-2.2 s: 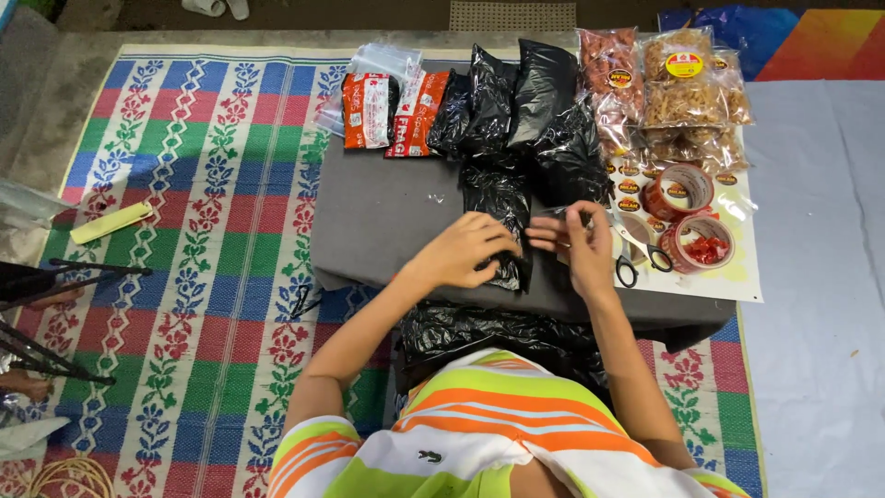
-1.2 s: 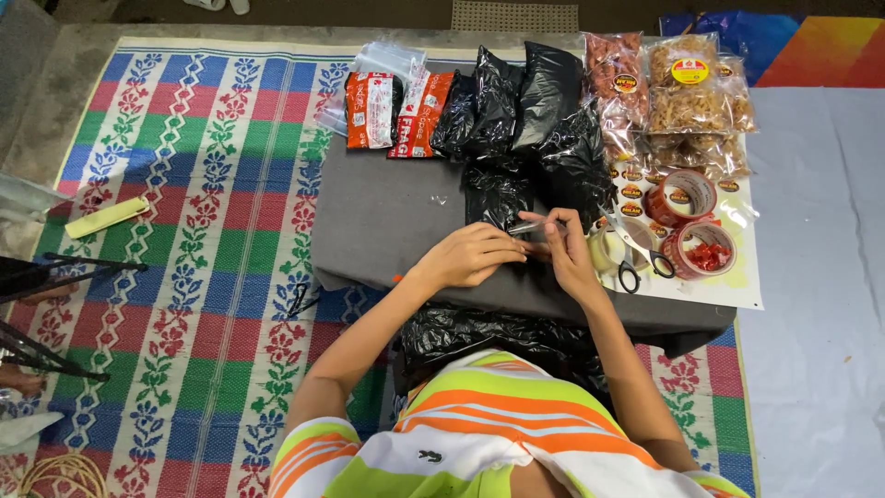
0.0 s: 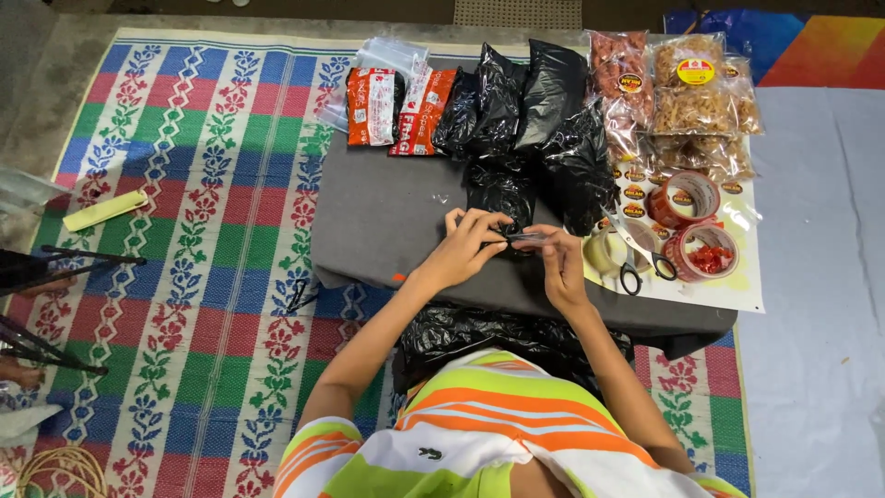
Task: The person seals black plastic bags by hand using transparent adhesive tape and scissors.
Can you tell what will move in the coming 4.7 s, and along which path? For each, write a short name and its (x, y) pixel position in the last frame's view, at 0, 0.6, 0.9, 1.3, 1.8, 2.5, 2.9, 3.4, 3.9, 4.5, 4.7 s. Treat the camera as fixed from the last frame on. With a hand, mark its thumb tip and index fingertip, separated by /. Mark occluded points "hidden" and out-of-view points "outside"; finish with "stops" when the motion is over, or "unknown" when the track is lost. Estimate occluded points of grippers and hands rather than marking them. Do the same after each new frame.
strip of clear tape: (528, 238) (567, 238) (562, 238) (549, 233) (544, 223) (539, 245) (533, 240) (542, 218) (534, 217) (521, 238) (522, 242)
left hand: (507, 243)/(510, 221) (502, 256)/(501, 228) (503, 257)/(502, 232) (504, 259)/(505, 249) (511, 257)/(522, 255) (513, 242)/(515, 221) (507, 247)/(507, 226) (505, 239)/(502, 225) (509, 241)/(503, 241) stops
right hand: (548, 244)/(544, 241) (582, 245)/(575, 239) (579, 248)/(572, 239) (568, 244)/(558, 240) (571, 230)/(563, 228) (553, 250)/(544, 243) (557, 242)/(550, 239) (568, 216)/(560, 218) (560, 219)/(556, 218) (521, 246)/(518, 239) (526, 251)/(521, 247)

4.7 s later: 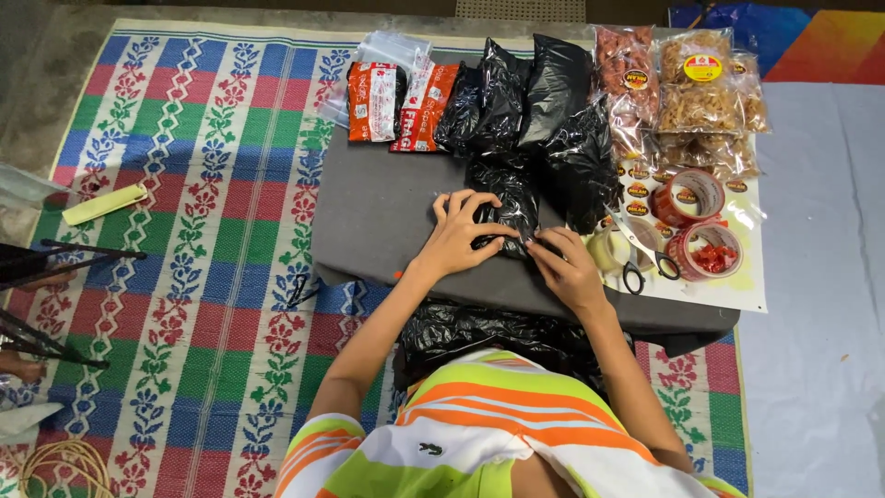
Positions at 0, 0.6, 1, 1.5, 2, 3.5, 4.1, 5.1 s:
strip of clear tape: (527, 238) (529, 237) (527, 238) (527, 233) (533, 236) (541, 214) (542, 210) (542, 226)
left hand: (505, 240)/(512, 234) (505, 243)/(508, 231) (505, 238)/(507, 230) (525, 225)/(524, 216) (538, 254)/(537, 216) (529, 242)/(533, 213) (526, 239)/(532, 209) (532, 230)/(517, 225)
right hand: (531, 248)/(526, 243) (533, 245)/(534, 237) (530, 248)/(531, 237) (532, 245)/(534, 236) (534, 241)/(534, 235) (548, 216)/(545, 219) (551, 209)/(547, 213) (543, 227)/(540, 224)

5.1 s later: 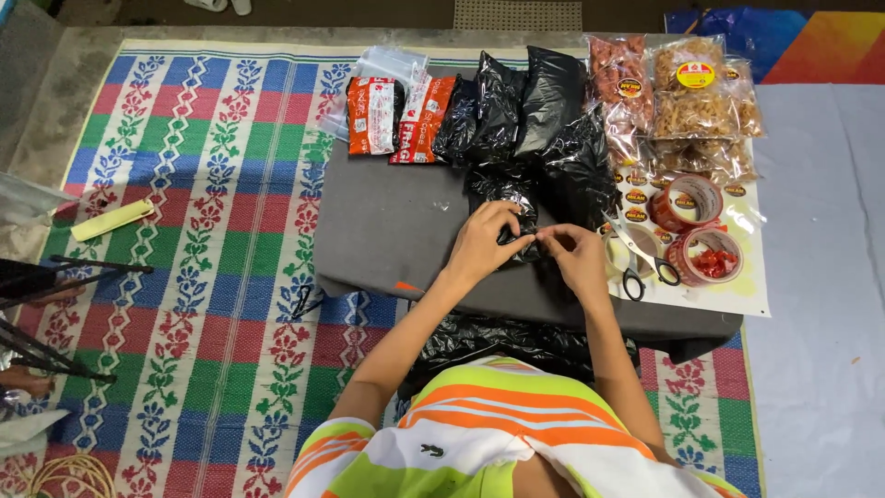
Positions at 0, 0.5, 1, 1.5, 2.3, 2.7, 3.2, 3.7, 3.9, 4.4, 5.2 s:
large black plastic parcel: (577, 169) (577, 169) (577, 169) (577, 169) (579, 153) (593, 159) stops
black-handled scissors: (642, 263) (642, 263) (642, 263) (642, 263) (642, 263) (642, 263) (642, 263) (642, 263) (642, 263) (642, 263) (630, 238)
strip of clear tape: (539, 235) (536, 228) (534, 223) (535, 215) (542, 200) (547, 190) (527, 210) (528, 215) (534, 221) hidden hidden
left hand: (530, 239)/(515, 234) (529, 235)/(522, 236) (528, 234)/(520, 236) (526, 232)/(519, 235) (522, 237)/(514, 240) (530, 236)/(520, 224) (519, 214)/(516, 209) (514, 211)/(515, 206) (529, 221)/(536, 204) (460, 192)/(475, 182) (453, 192)/(454, 171)
right hand: (541, 236)/(538, 233) (543, 229)/(541, 226) (546, 218)/(544, 220) (547, 210)/(544, 212) (589, 191)/(585, 189) (555, 190)/(557, 186) (534, 208)/(534, 201) (539, 224)/(541, 214) (530, 226)/(540, 215) (636, 214)/(649, 219) (610, 242)/(628, 229)

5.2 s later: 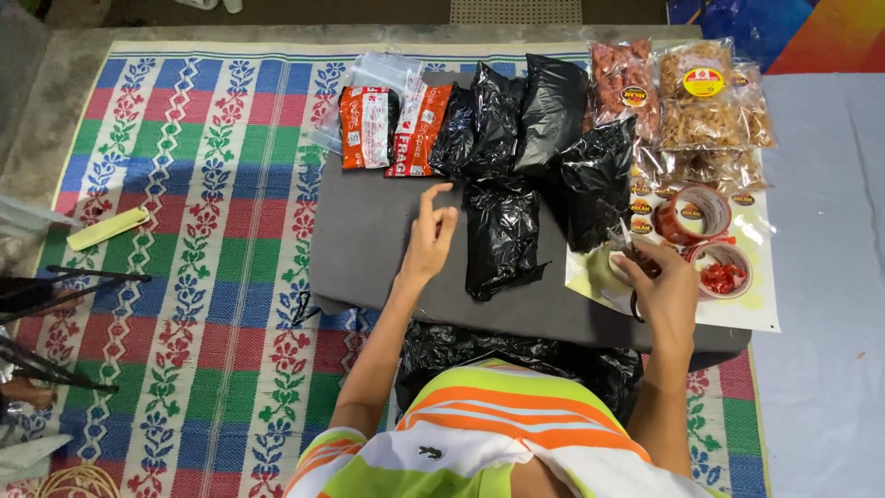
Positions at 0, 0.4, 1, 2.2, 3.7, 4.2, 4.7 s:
roll of transparent tape: (613, 268) (613, 268) (613, 268) (528, 266) (542, 279) (541, 258) (546, 266)
black-handled scissors: (635, 260) (629, 256) (556, 254) hidden hidden hidden hidden
left hand: (450, 210)/(451, 187) (446, 204)/(449, 192) (448, 217)/(455, 178) (521, 241)/(516, 230) (521, 334)/(523, 210) (543, 291)/(534, 221) (549, 298)/(548, 234)
right hand: (614, 258)/(632, 244) (598, 245)/(615, 233) (547, 261)/(559, 245) (535, 269)/(550, 237) (548, 260)/(554, 249) (534, 259)/(549, 232) (547, 267)/(556, 252)

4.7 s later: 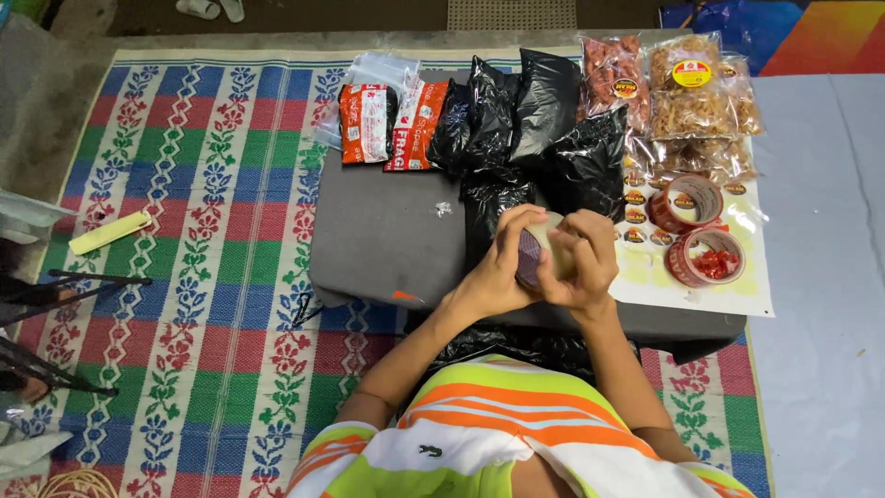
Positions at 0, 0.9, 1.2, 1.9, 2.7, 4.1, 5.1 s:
roll of transparent tape: (542, 249) (542, 246) (543, 247) (544, 255) (545, 264) (530, 264) (521, 256)
left hand: (545, 282)/(543, 217) (550, 271)/(550, 218) (547, 271)/(545, 217) (546, 279)/(545, 231) (549, 295)/(549, 247) (534, 290)/(541, 253) (506, 276)/(533, 241)
right hand: (542, 249)/(551, 234) (548, 254)/(554, 230) (544, 251)/(553, 225) (546, 266)/(558, 240) (547, 283)/(560, 260) (565, 265)/(569, 256) (562, 251)/(553, 259)

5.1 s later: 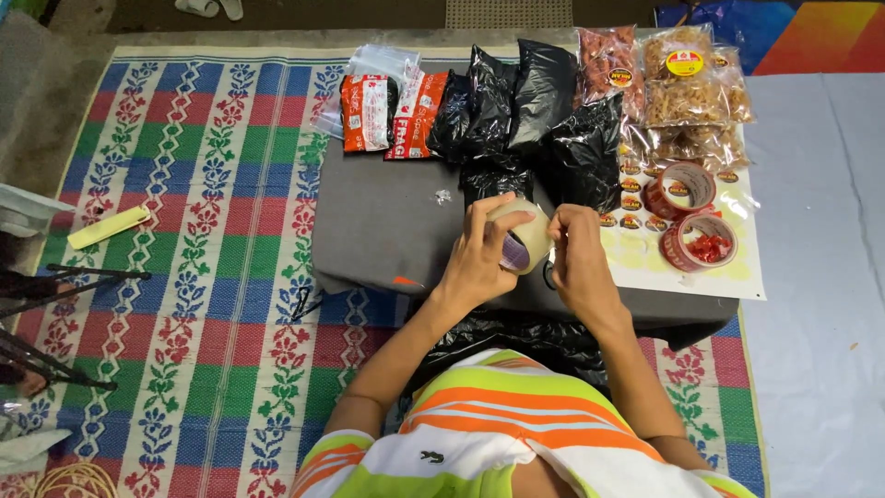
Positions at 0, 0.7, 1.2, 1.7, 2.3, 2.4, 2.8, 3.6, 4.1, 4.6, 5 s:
roll of transparent tape: (520, 237) (522, 234) (524, 236) (511, 218) (515, 226) (516, 238) (516, 245) (510, 237) (511, 240) (516, 224) (561, 218)
black-handled scissors: (552, 267) (552, 267) (552, 267) (552, 267) (552, 267) (552, 267) (552, 267) (579, 252) (578, 258) (575, 222) (619, 217)
left hand: (506, 255)/(532, 217) (514, 257)/(532, 215) (511, 265)/(532, 214) (509, 249)/(507, 190) (533, 251)/(525, 180) (540, 236)/(533, 190) (531, 215)/(531, 208) (522, 204)/(525, 197) (526, 204)/(532, 200) (535, 186)/(539, 180) (588, 183)/(593, 175)
right hand: (561, 228)/(552, 235) (552, 225)/(552, 217) (555, 224)/(551, 230) (541, 247)/(537, 254) (556, 218)/(549, 217) (552, 214)/(546, 212) (575, 206)/(573, 203) (576, 277)/(586, 250) (575, 271)/(569, 217) (583, 240)/(573, 207) (622, 249)/(616, 220)

